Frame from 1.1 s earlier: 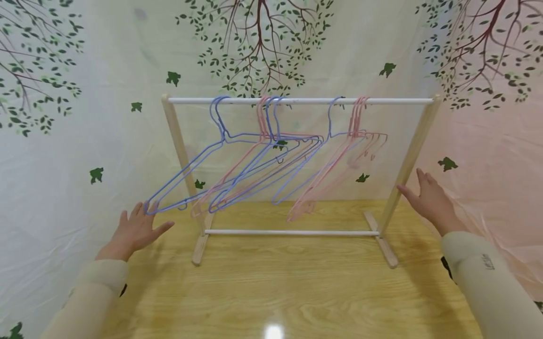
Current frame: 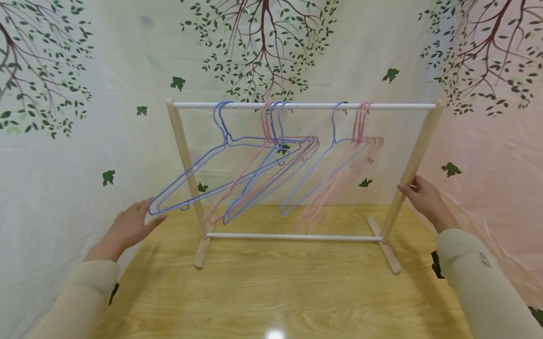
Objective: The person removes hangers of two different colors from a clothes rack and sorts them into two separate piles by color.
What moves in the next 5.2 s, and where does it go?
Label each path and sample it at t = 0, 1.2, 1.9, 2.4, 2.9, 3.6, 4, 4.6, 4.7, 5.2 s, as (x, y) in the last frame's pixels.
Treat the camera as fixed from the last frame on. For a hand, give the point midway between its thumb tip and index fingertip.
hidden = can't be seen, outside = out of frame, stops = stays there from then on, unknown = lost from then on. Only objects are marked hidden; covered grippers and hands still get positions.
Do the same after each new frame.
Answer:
light blue wire hanger: (225, 164) (225, 164) (225, 164) (225, 164) (225, 164) (226, 164) (223, 162) (210, 158) (205, 158) (186, 176)
left hand: (159, 207) (157, 167) (193, 162) (200, 162) (203, 166) (202, 167) (198, 163) (182, 156) (178, 158) (156, 178)

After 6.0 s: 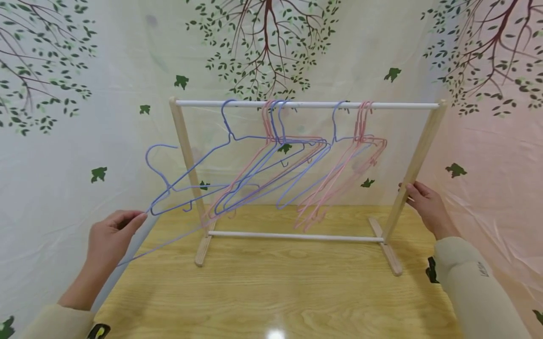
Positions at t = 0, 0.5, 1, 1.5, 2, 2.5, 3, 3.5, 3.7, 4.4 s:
light blue wire hanger: (176, 210) (185, 226) (193, 244) (206, 263) (216, 282) (217, 285) stops
left hand: (147, 215) (152, 231) (165, 247) (182, 267) (190, 281) (192, 283) (197, 283) (183, 266) (169, 246) (148, 173)

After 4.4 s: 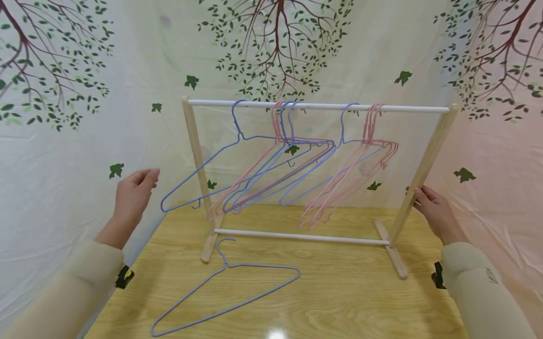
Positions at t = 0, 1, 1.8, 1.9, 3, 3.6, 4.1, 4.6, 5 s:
blue hanger with small hooks: (242, 161) (241, 160) (234, 149) (233, 149) (201, 159) (189, 174) (193, 195) (204, 225) (214, 245)
left hand: (160, 171) (210, 162) (201, 152) (200, 152) (166, 165) (153, 183) (158, 205) (168, 231) (179, 248)

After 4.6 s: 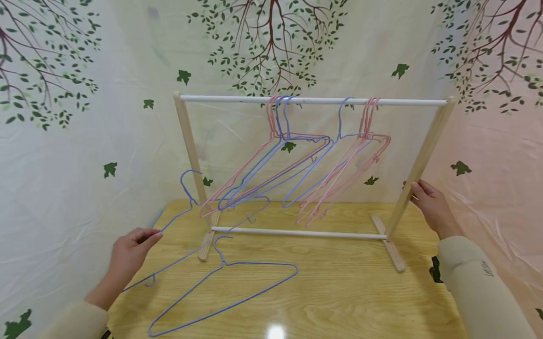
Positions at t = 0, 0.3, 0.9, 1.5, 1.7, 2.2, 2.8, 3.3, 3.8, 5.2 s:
blue hanger with small hooks: (199, 226) (210, 246) (224, 272) (224, 279) (225, 280) (225, 285) stops
pink wire hanger: (267, 160) (267, 160) (267, 160) (267, 160) (267, 160) (267, 160) (267, 160) (267, 160) (267, 160) (250, 149)
left hand: (162, 233) (174, 250) (187, 274) (190, 282) (193, 281) (189, 272) (191, 224) (216, 170) (241, 161) (231, 156)

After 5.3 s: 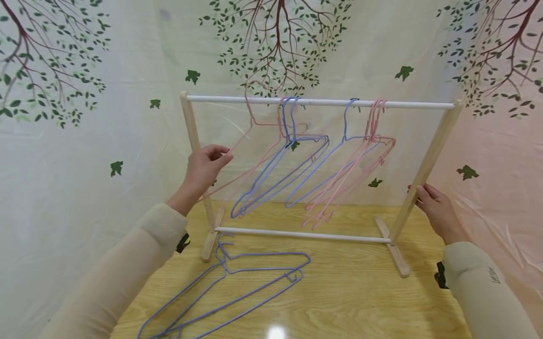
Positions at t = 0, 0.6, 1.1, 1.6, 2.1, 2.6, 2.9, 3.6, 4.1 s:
pink wire hanger: (252, 147) (234, 147) (223, 153) (216, 159) (207, 154) (204, 176) (208, 191) (226, 217) (242, 237)
left hand: (232, 153) (210, 156) (199, 162) (193, 169) (184, 169) (181, 187) (186, 203) (202, 223) (215, 236)

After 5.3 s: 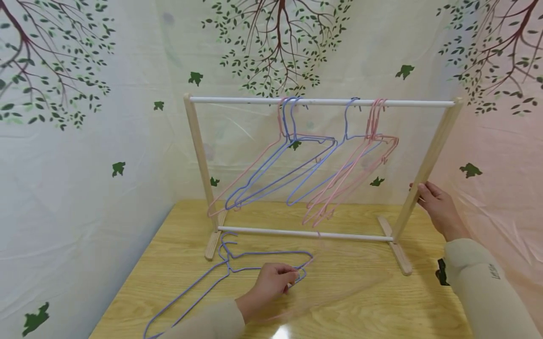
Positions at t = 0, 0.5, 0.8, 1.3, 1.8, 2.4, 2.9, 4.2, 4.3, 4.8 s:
pink wire hanger: (327, 277) (348, 288) (355, 292) (361, 290) stops
left hand: (299, 275) (321, 284) (329, 287) (333, 281) (320, 258) (290, 255) (254, 259) (241, 162) (245, 162) (254, 168)

